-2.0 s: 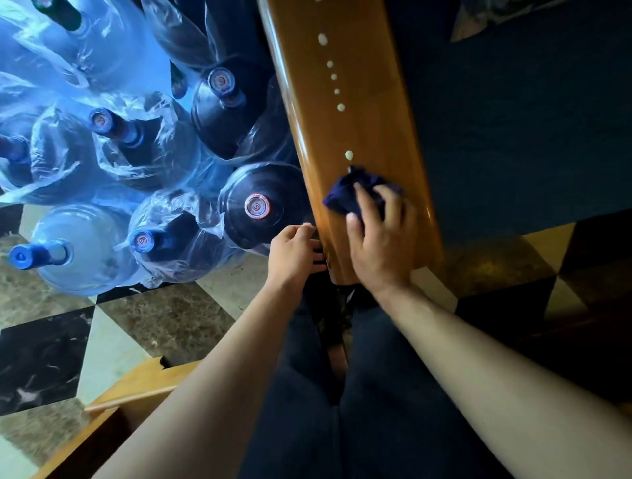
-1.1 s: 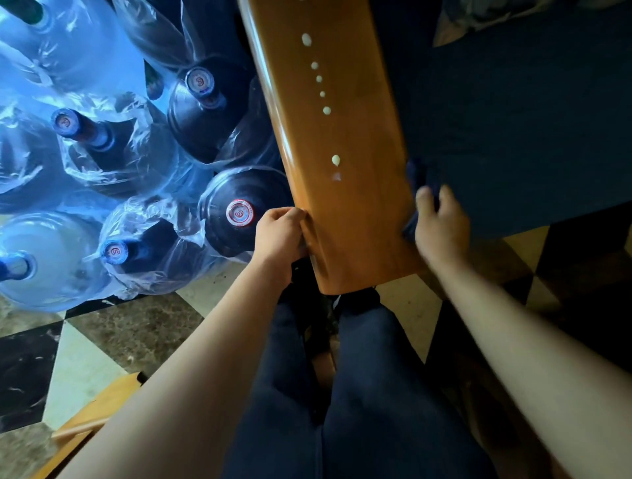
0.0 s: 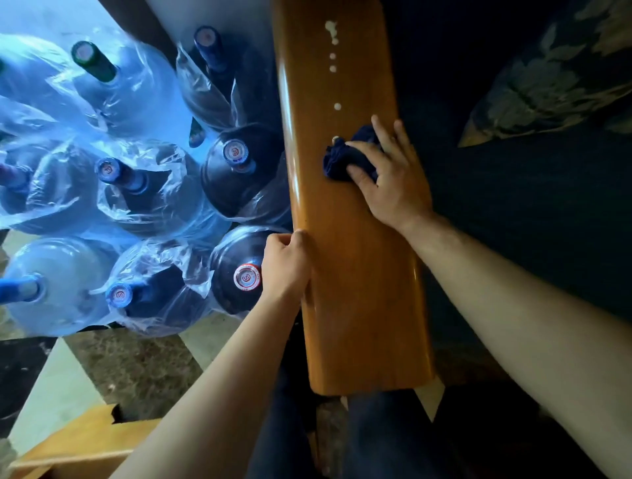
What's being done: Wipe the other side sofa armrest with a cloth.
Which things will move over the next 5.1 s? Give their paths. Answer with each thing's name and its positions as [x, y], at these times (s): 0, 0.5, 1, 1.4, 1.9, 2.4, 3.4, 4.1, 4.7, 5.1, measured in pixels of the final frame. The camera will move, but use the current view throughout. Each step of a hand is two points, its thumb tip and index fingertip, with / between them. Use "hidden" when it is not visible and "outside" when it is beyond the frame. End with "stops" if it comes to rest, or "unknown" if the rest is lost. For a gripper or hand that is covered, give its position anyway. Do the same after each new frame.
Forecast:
dark blue cloth: [349, 158] [342, 249] [273, 111] [348, 94] outside [268, 74] outside [321, 126] [323, 372] [377, 124]
left hand: [299, 230]/[301, 241] [287, 237]/[295, 247] [285, 200]/[293, 208] [271, 140]/[272, 140] [275, 67]/[277, 82] [256, 88]/[277, 100] [279, 134]/[288, 131] [277, 179]/[286, 171] [288, 243]/[292, 258] [287, 238]/[295, 249]
right hand: [350, 167]/[352, 143] [346, 263]/[334, 239] [279, 117]/[277, 101] [353, 105]/[351, 91] outside [267, 76]/[273, 64] outside [327, 113]/[320, 93] [341, 392]/[326, 378] [378, 134]/[380, 118]

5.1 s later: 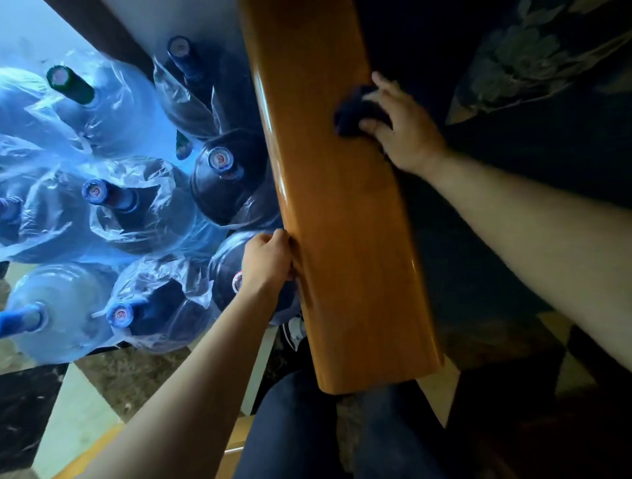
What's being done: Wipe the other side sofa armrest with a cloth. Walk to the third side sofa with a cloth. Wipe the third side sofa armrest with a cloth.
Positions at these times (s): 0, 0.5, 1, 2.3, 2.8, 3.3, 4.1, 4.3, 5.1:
dark blue cloth: [357, 112] [412, 335] [279, 283] outside outside outside outside outside outside
left hand: [279, 237]/[289, 247] [290, 290]/[303, 298] [263, 302]/[276, 305] outside outside outside outside outside outside
right hand: [360, 121]/[360, 105] [404, 349]/[409, 327] [285, 298]/[280, 268] outside outside outside outside outside outside

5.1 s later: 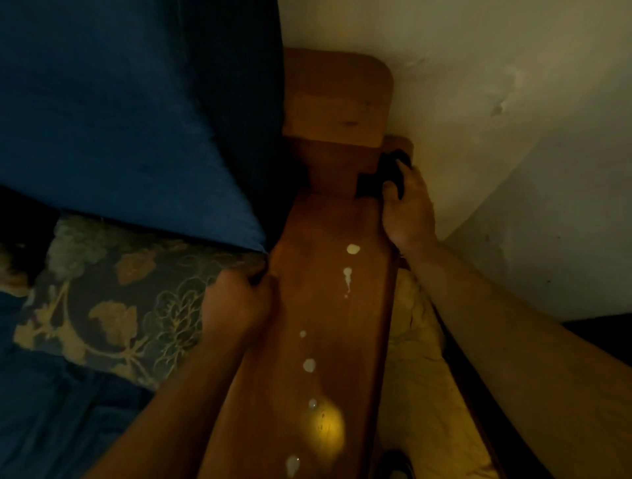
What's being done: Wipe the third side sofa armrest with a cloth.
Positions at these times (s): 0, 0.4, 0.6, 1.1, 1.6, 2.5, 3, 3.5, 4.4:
dark blue cloth: [385, 175] [340, 238] [305, 210] [320, 221] [337, 218] [358, 251] [285, 282] outside [211, 392]
left hand: [271, 268]/[279, 267] [271, 270]/[269, 291] [268, 281]/[266, 297] [245, 329]/[262, 312] [239, 359]/[249, 338] [213, 437]/[224, 385] outside/[196, 455] outside outside
right hand: [390, 180]/[400, 159] [337, 257]/[342, 227] [297, 222]/[298, 194] [294, 253]/[292, 224] [324, 241]/[341, 218] [364, 278]/[362, 247] [283, 301]/[285, 267] outside/[206, 445] [199, 404]/[224, 377]

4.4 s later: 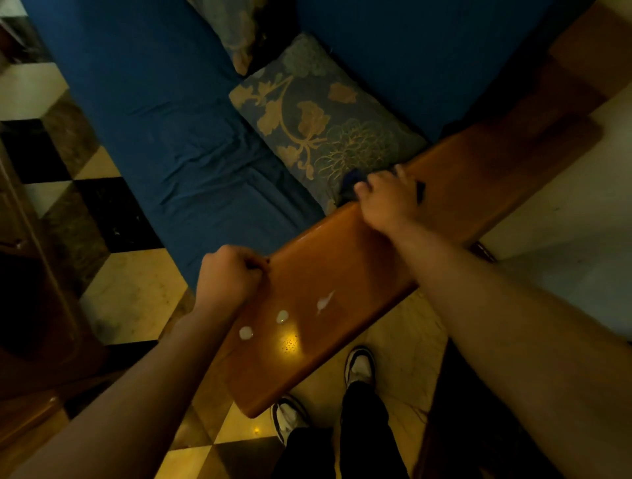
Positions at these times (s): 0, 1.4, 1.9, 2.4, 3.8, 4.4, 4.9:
dark blue cloth: [363, 185] [273, 273] [193, 317] [301, 348] [516, 167] [365, 242] [227, 414]
left hand: [255, 268]/[267, 266] [222, 285]/[231, 282] [159, 315]/[175, 311] [195, 314]/[196, 312] [426, 238]/[418, 218] [330, 329]/[316, 302] [205, 460]/[222, 446]
right hand: [361, 182]/[369, 186] [261, 282]/[276, 249] [176, 314]/[215, 300] [298, 369]/[293, 328] [522, 166]/[529, 157] [349, 256]/[355, 220] [216, 462]/[198, 431]

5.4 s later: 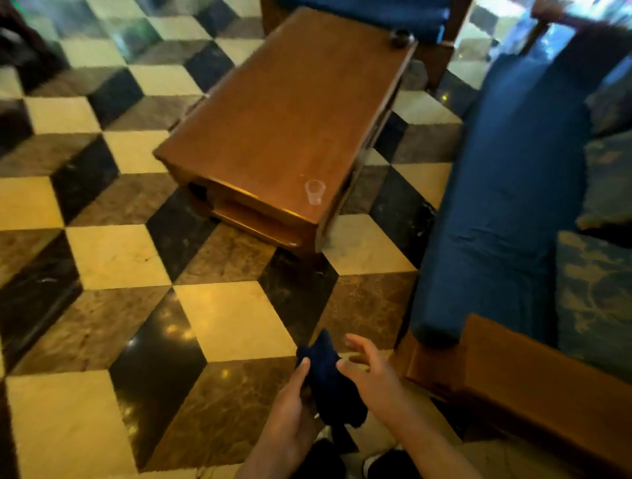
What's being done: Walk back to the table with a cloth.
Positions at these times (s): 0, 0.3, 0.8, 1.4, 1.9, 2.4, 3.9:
dark blue cloth: [329, 380] [274, 365] [161, 185] outside outside outside outside
left hand: [316, 360]/[328, 367] [256, 344]/[272, 341] [140, 180]/[156, 186] outside outside outside outside
right hand: [335, 360]/[338, 336] [274, 332]/[272, 345] [161, 156]/[163, 163] outside outside outside outside

